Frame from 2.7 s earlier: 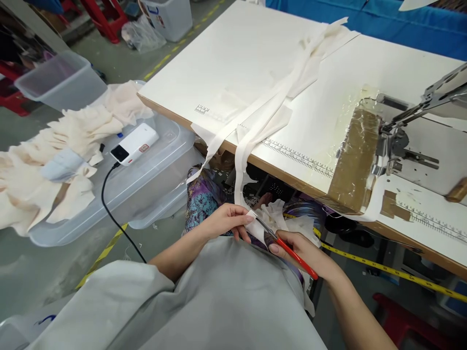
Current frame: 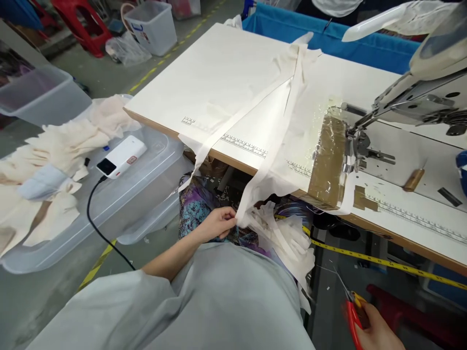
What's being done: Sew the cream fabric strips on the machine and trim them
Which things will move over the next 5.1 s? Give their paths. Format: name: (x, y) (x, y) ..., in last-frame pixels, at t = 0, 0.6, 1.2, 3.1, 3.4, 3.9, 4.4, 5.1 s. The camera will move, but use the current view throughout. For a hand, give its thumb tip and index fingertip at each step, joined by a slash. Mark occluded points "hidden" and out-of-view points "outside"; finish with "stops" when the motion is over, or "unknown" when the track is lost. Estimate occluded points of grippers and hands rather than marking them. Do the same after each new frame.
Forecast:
red-handled scissors: (352, 309) (270, 246) (264, 243) (285, 248) (286, 249) (279, 246) (273, 245) (271, 239)
long cream fabric strip: (274, 160) (272, 160) (272, 162) (248, 147) (250, 144) stops
left hand: (242, 220)/(236, 222) (239, 226)/(237, 232) (238, 223)/(236, 232) (249, 225)/(249, 224) (257, 222)/(250, 226) (254, 221)/(247, 229) (250, 220)/(243, 229) (254, 223)/(247, 229)
right hand: (339, 302)/(347, 309) (253, 251)/(272, 250) (254, 241)/(271, 246) (268, 248)/(283, 255) (269, 247)/(285, 253) (263, 250)/(281, 252) (260, 244)/(280, 248) (256, 239)/(271, 242)

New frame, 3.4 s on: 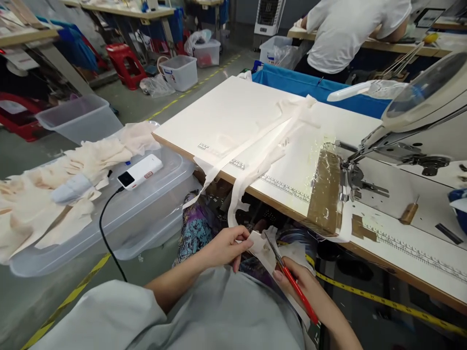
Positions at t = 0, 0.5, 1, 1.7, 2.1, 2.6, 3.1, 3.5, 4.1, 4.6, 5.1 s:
red-handled scissors: (287, 275) (280, 271) (274, 270) (272, 263) (291, 281) (284, 277) (279, 273) (274, 271) (269, 263) (264, 258) (279, 278)
long cream fabric strip: (255, 169) (256, 170) (256, 170) (257, 170) (262, 165) (271, 161) (286, 183) stops
left hand: (259, 242)/(252, 246) (255, 241)/(248, 249) (252, 239)/(245, 249) (256, 243)/(248, 250) (264, 159)/(260, 162) (279, 142)/(277, 150) (246, 235)/(241, 238) (247, 237)/(242, 245) (246, 235)/(240, 245) (245, 237)/(240, 247) (249, 211)/(249, 213)
right hand: (270, 271)/(287, 280) (263, 273)/(282, 279) (261, 268)/(281, 275) (257, 261)/(272, 266) (276, 267)/(279, 273) unknown

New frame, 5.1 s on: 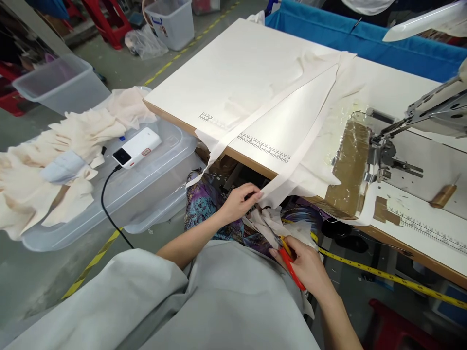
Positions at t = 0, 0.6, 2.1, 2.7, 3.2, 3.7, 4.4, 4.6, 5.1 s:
red-handled scissors: (287, 257) (289, 255) (274, 246) (285, 253) hidden hidden (280, 246) (279, 245) (275, 241)
long cream fabric strip: (300, 161) (294, 162) (291, 165) (297, 161) (286, 174) (285, 155) (290, 156) stops
left hand: (258, 192)/(257, 194) (258, 231)/(254, 232) (257, 224)/(249, 233) (273, 186)/(267, 186) (282, 176)/(274, 182) (260, 221)/(252, 225) (258, 223)/(252, 228) (257, 223)/(251, 229) (255, 224)/(248, 231)
right hand: (272, 249)/(291, 258) (274, 255)/(288, 263) (262, 245)/(280, 251) (265, 244)/(274, 250) unknown

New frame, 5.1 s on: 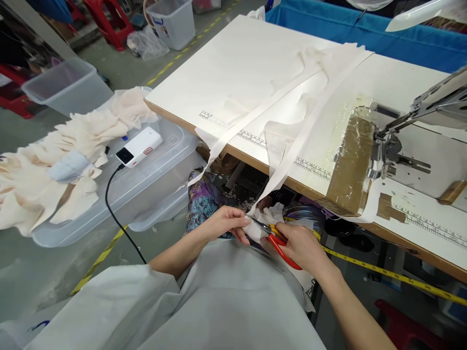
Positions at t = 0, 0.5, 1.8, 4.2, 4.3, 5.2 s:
red-handled scissors: (276, 239) (289, 261) (291, 251) hidden (370, 331) (284, 250)
long cream fabric strip: (290, 152) (293, 149) (257, 147) (279, 160) (285, 154) (296, 161)
left hand: (255, 221)/(248, 229) (271, 198)/(267, 202) (271, 222)/(261, 228) (259, 198)/(253, 202) (257, 209)/(249, 213) (261, 225)/(253, 229)
right hand: (266, 234)/(283, 243) (272, 255)/(290, 263) (275, 252)/(295, 258) unknown

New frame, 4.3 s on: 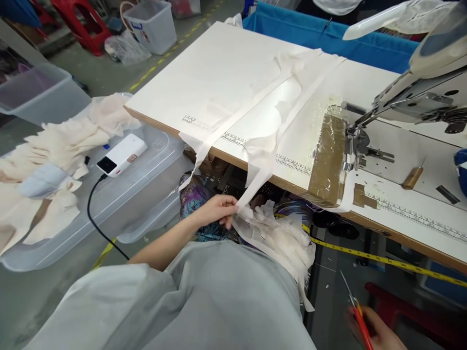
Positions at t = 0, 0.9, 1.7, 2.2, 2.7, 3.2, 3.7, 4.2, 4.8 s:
red-handled scissors: (358, 313) (275, 245) (271, 245) (272, 245) (310, 264) (293, 251) (281, 249) (277, 247) (275, 246)
long cream fabric strip: (268, 154) (278, 160) (279, 158) (283, 153) (264, 140) (249, 152) stops
left hand: (245, 209)/(239, 213) (250, 224)/(244, 228) (245, 228)/(240, 232) (236, 215)/(235, 207) (220, 194)/(222, 195) (254, 227)/(242, 233) (255, 222)/(248, 229) (256, 220)/(246, 229) (256, 225)/(244, 234)
right hand: (342, 299)/(347, 305) (262, 248)/(281, 251) (261, 243)/(277, 249) (261, 243)/(280, 251) (292, 258)/(305, 268) (274, 253)/(288, 259) (263, 253)/(283, 254) (262, 246)/(285, 251) (258, 246)/(281, 249)

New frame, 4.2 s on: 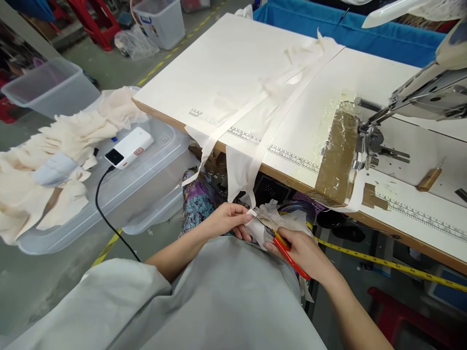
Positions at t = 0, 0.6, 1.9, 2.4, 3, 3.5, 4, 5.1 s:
red-handled scissors: (280, 244) (278, 243) hidden (372, 324) (279, 248) (274, 246) (272, 243) (302, 258)
long cream fabric strip: (255, 149) (255, 148) (256, 169) (266, 147) (279, 154) (280, 156) (282, 154) (254, 146)
left hand: (260, 216)/(249, 225) (259, 221)/(247, 230) (262, 142)/(259, 145) (244, 202)/(240, 203) (247, 224)/(242, 227) (249, 223)/(243, 227) (248, 221)/(242, 226) (242, 218)/(245, 220)

